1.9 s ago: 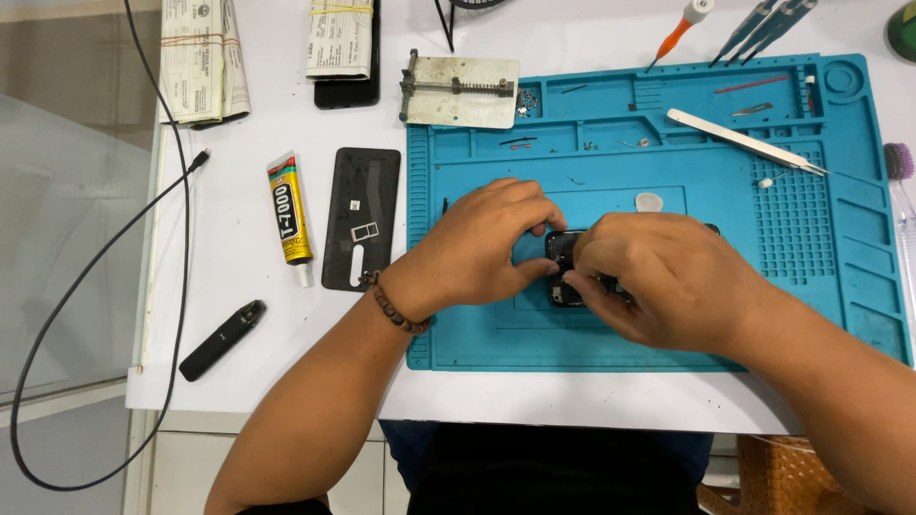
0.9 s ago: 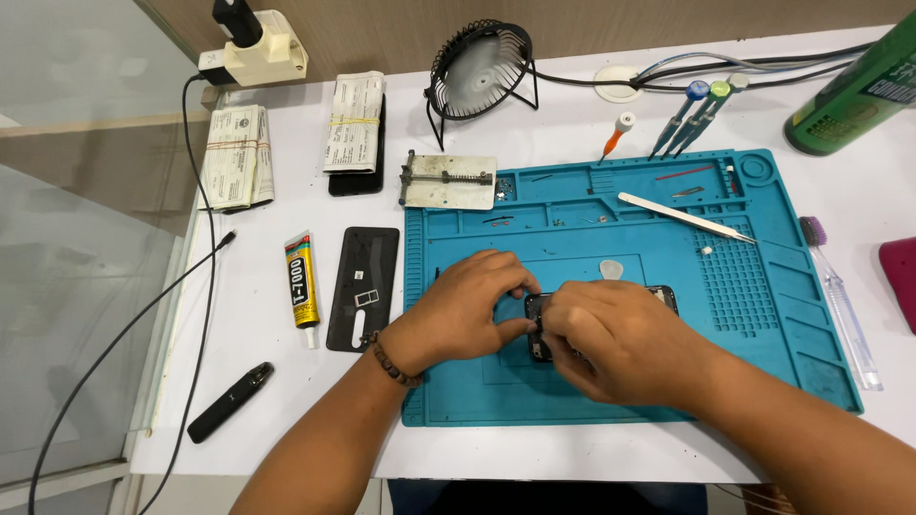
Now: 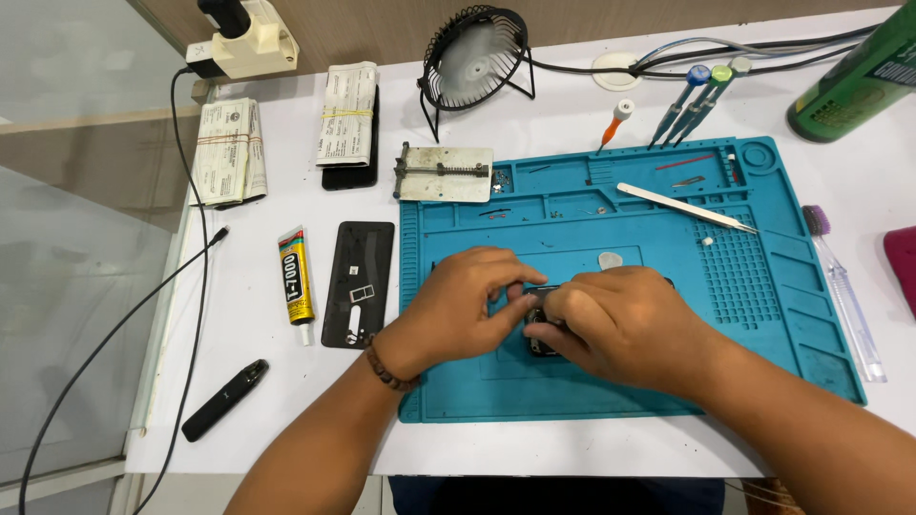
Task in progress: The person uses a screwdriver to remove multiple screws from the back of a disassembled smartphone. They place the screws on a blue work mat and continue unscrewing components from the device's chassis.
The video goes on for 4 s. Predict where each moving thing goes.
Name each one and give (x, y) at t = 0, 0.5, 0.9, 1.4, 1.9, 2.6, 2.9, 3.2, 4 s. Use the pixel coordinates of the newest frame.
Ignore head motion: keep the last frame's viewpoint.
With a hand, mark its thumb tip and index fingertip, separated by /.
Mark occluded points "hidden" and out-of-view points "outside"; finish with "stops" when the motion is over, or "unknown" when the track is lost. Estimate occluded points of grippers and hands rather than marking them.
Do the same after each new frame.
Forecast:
left hand: (531, 297)/(548, 279) (517, 275)/(539, 264) (518, 280)/(545, 262) (520, 282)/(525, 269) (523, 227)/(515, 229) (519, 219)/(518, 225) (514, 220)/(515, 222) (510, 215)/(517, 209) (525, 211)/(522, 190)
right hand: (539, 321)/(556, 320) (536, 331)/(542, 326) (539, 329)/(545, 325) (541, 339)/(530, 346) (536, 367)/(528, 364) (538, 353)/(526, 359) (537, 349)/(528, 357) (537, 351)/(528, 356) (595, 258)/(631, 220)

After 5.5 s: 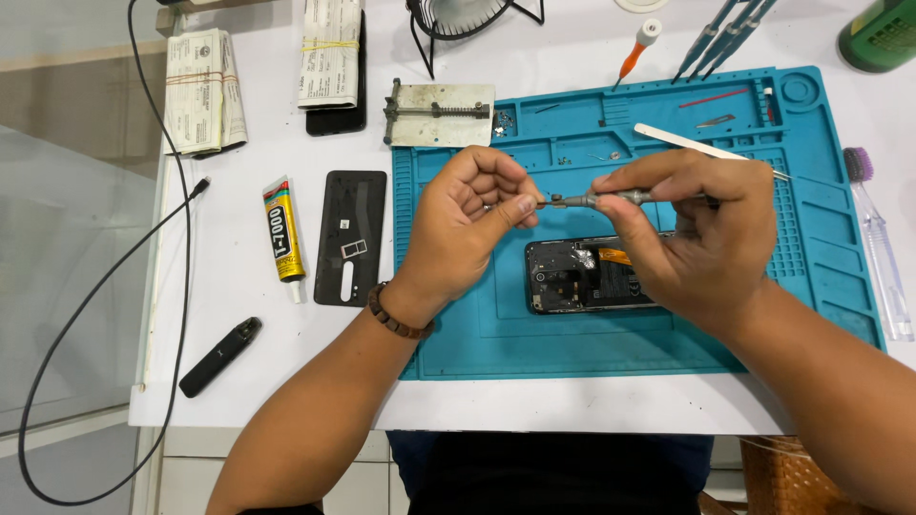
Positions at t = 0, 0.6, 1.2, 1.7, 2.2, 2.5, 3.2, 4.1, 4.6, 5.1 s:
silver precision screwdriver: (608, 199) (638, 225) (596, 253) (589, 255) hidden hidden hidden hidden hidden (627, 210)
left hand: (531, 198)/(521, 182) (547, 315)/(553, 219) (538, 319)/(562, 223) (536, 319)/(544, 239) (534, 314)/(533, 247) (534, 316)/(533, 246) (526, 173)/(518, 181) (531, 163)/(527, 171) (523, 209)/(516, 222) (519, 191)/(525, 201)
right hand: (601, 201)/(662, 190) (610, 217)/(636, 202) (580, 249)/(580, 240) (575, 255)/(575, 246) (550, 290)/(574, 262) (559, 274)/(596, 266) (549, 276)/(592, 286) (558, 272)/(566, 284) (556, 272)/(563, 278) (595, 217)/(653, 191)

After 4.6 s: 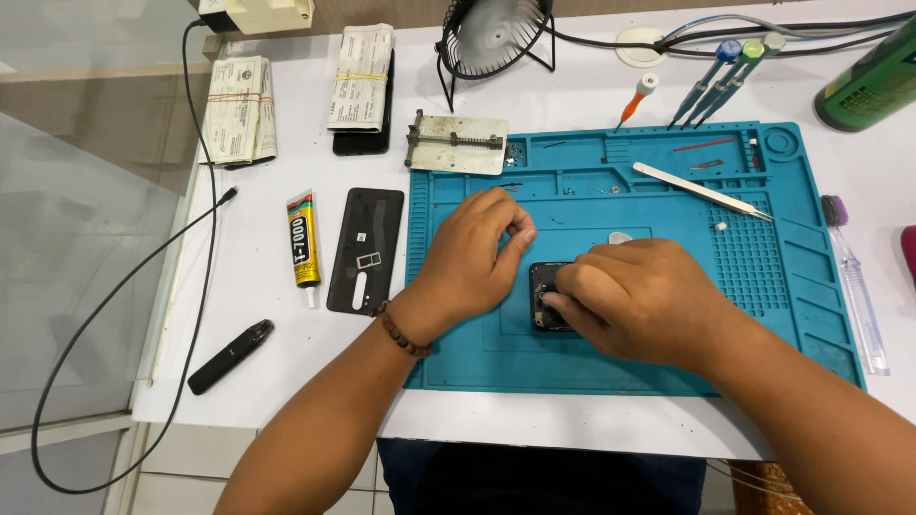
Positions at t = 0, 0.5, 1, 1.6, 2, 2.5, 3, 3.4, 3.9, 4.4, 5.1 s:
silver precision screwdriver: hidden (626, 232) (642, 205) (626, 218) (635, 214) (599, 250) (582, 253) (562, 254) (572, 248) (570, 251) (549, 261)
left hand: (532, 229)/(524, 241) (530, 212)/(534, 222) (537, 222)/(540, 233) (540, 225)/(540, 236) (547, 237)/(553, 224) (532, 292)/(540, 260) (528, 289)/(534, 259) (555, 280)/(552, 267) (560, 276)/(557, 267) (557, 277)/(552, 270) (549, 275)/(552, 269)
right hand: (561, 287)/(567, 291) (598, 238)/(650, 217) (630, 208)/(692, 185) (610, 229)/(675, 213) (613, 218)/(670, 201) (571, 259)/(577, 250) (565, 260)/(567, 241) (554, 261)/(552, 245) (830, 164)/(733, 108) (842, 178)/(712, 104) (548, 275)/(550, 243)

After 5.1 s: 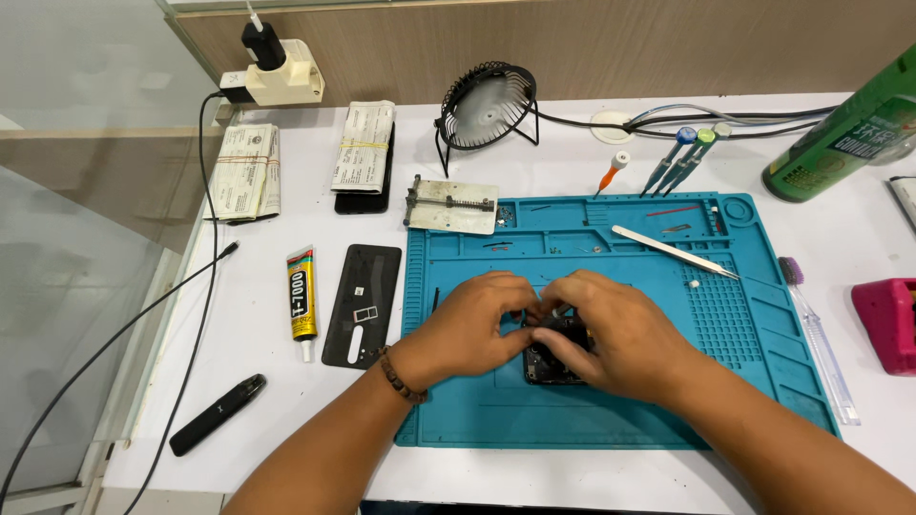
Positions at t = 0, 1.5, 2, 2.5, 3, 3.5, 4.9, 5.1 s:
silver precision screwdriver: (541, 315) hidden hidden hidden hidden hidden (616, 260) (614, 261)
left hand: (541, 328)/(544, 323) (430, 219)/(397, 176) (508, 289)/(523, 293) (502, 276)/(504, 262) (515, 257)/(516, 256) (519, 253)/(520, 257) (525, 280)/(527, 285) (526, 281)/(532, 286)
right hand: (541, 328)/(543, 298) (536, 323)/(540, 319) (536, 330)/(544, 303) (542, 324)/(548, 301) (538, 326)/(544, 303) (547, 323)/(549, 302) (587, 269)/(642, 237) (592, 269)/(644, 238)

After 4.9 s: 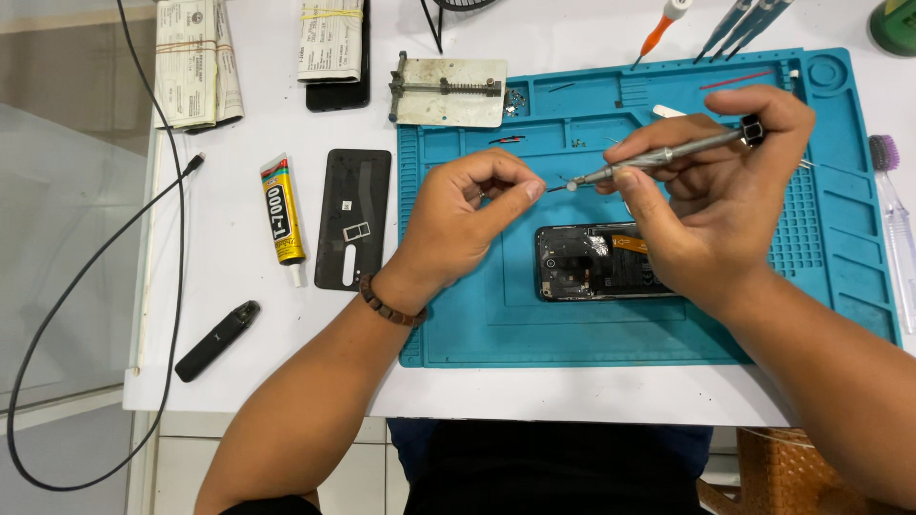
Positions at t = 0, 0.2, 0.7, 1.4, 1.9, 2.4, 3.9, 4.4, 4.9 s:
silver precision screwdriver: (664, 154) (662, 156) (667, 159) (645, 189) (616, 183) (608, 192) (595, 209) (599, 207) (601, 205)
left hand: (538, 185)/(541, 192) (540, 186)/(548, 192) (536, 183)/(550, 197) (543, 191)/(548, 201) (539, 235)/(542, 219) (545, 243)/(553, 230) stops
right hand: (621, 168)/(709, 118) (628, 168)/(712, 120) (628, 166)/(723, 125) (608, 207)/(703, 180) (596, 195)/(616, 134) (591, 203)/(607, 140) (588, 224)/(587, 197) (564, 221)/(603, 184) (589, 224)/(595, 195)

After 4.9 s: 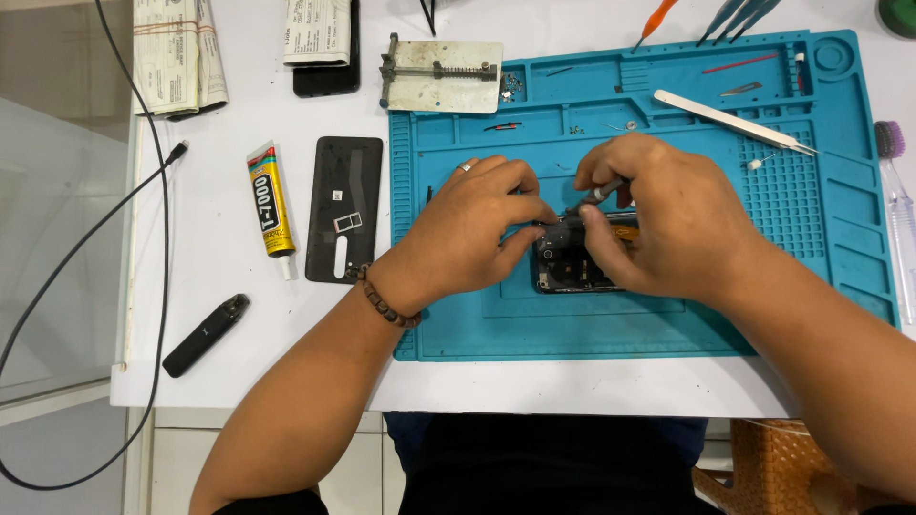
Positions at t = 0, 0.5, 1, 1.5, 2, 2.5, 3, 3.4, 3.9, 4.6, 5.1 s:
silver precision screwdriver: (601, 193) (592, 199) (796, 91) (760, 105) (747, 116) (754, 113) (744, 117) (743, 120) (743, 117) (778, 106) (761, 117)
opened black smartphone: (618, 253) (618, 253) (618, 253) (624, 252) (585, 248) stops
left hand: (541, 235)/(550, 225) (539, 235)/(551, 224) (576, 316)/(594, 213) (575, 304)/(600, 206) (534, 295)/(570, 195) (579, 129)/(579, 120) (570, 118)/(568, 139) (572, 117)/(568, 131) (581, 120)/(578, 123) (613, 141)/(607, 100) (614, 154)/(605, 113)
right hand: (588, 213)/(595, 183) (571, 210)/(588, 199) (729, 81)/(853, 32) (719, 96)/(802, 66) (707, 112)/(787, 79) (716, 112)/(796, 77) (709, 119)/(787, 78) (709, 119)/(789, 80) (709, 116)/(789, 80) (750, 101)/(859, 72) (732, 111)/(833, 78)

